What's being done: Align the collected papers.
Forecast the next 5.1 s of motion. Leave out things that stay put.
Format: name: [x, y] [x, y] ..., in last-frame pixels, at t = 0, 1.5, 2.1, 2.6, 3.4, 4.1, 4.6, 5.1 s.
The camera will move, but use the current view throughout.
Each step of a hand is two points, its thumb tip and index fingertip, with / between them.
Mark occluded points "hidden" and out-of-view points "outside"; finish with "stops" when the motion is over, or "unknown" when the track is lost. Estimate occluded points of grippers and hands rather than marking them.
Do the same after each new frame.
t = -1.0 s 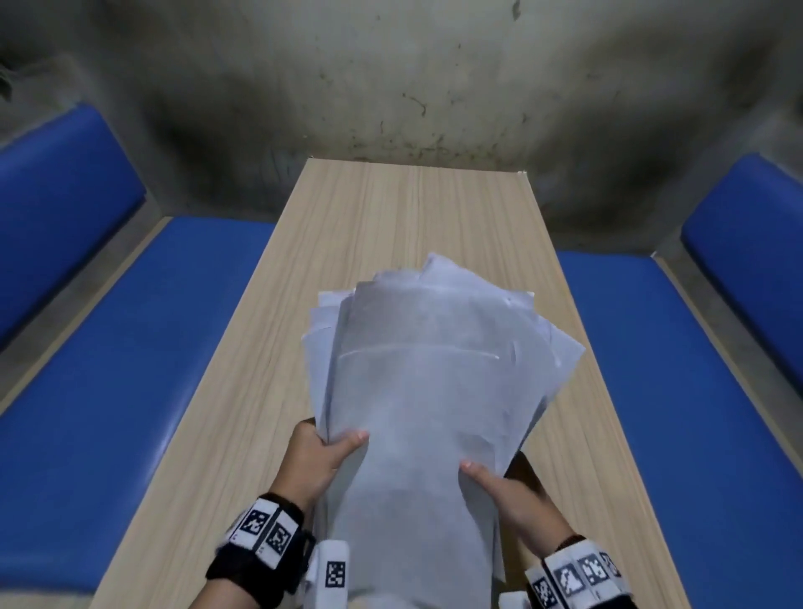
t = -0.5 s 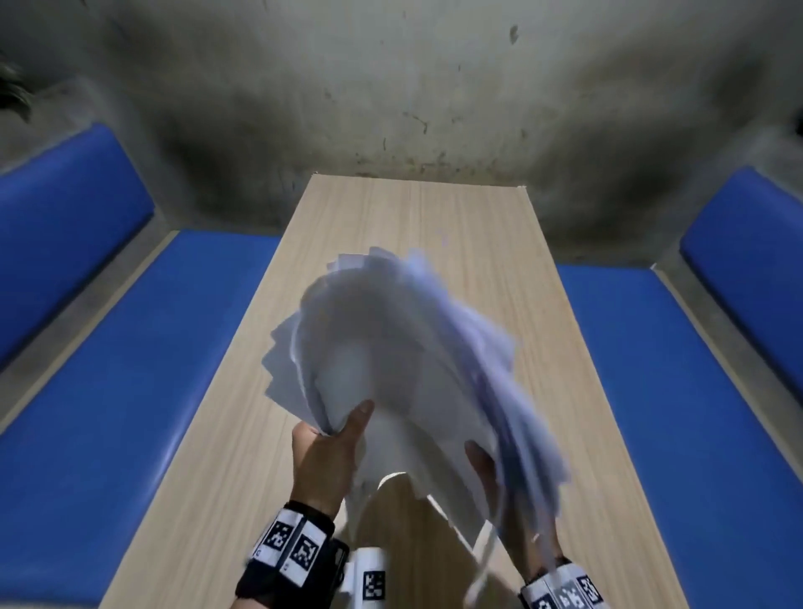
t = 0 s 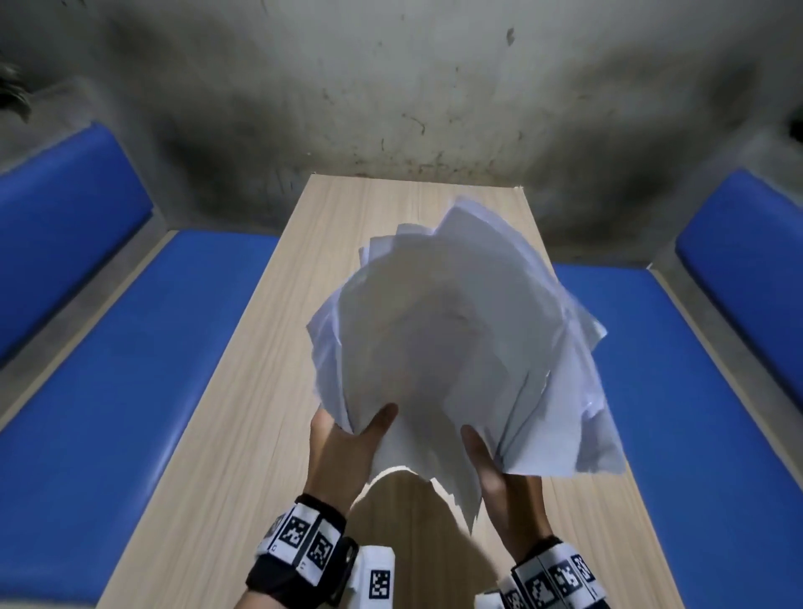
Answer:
stack of white papers: [449, 358] [420, 412] [426, 411] [430, 423] [423, 450] [420, 432] [423, 439] [425, 419]
left hand: [396, 406]/[376, 386] [365, 428]/[356, 402] [381, 393]/[369, 378] [388, 393]/[378, 369] [369, 386]/[353, 360] [383, 412]/[376, 402] [371, 412]/[365, 395] [387, 398]/[374, 401]
right hand: [460, 432]/[485, 396] [459, 454]/[467, 423] [469, 428]/[492, 396] [471, 441]/[488, 393] [488, 443]/[494, 416] [466, 439]/[484, 407] [483, 438]/[480, 411] [469, 426]/[470, 412]

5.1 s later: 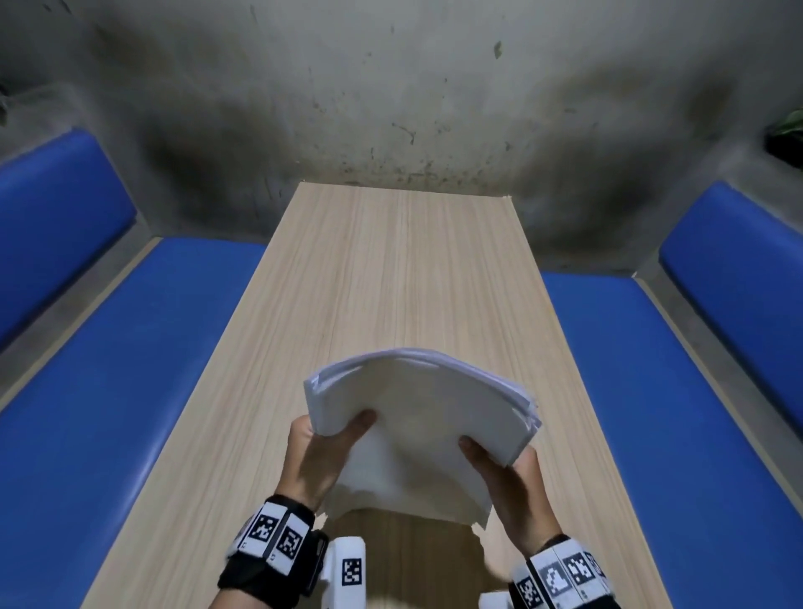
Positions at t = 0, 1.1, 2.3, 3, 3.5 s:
stack of white papers: [415, 433] [415, 433] [430, 414] [429, 428] [397, 460]
left hand: [376, 412]/[363, 416] [343, 370]/[359, 381] [382, 409]/[380, 392] [349, 503]/[357, 496] [340, 497]/[341, 505]
right hand: [460, 441]/[462, 426] [515, 370]/[503, 359] [475, 443]/[482, 420] [476, 436]/[471, 431] [455, 526]/[444, 523]

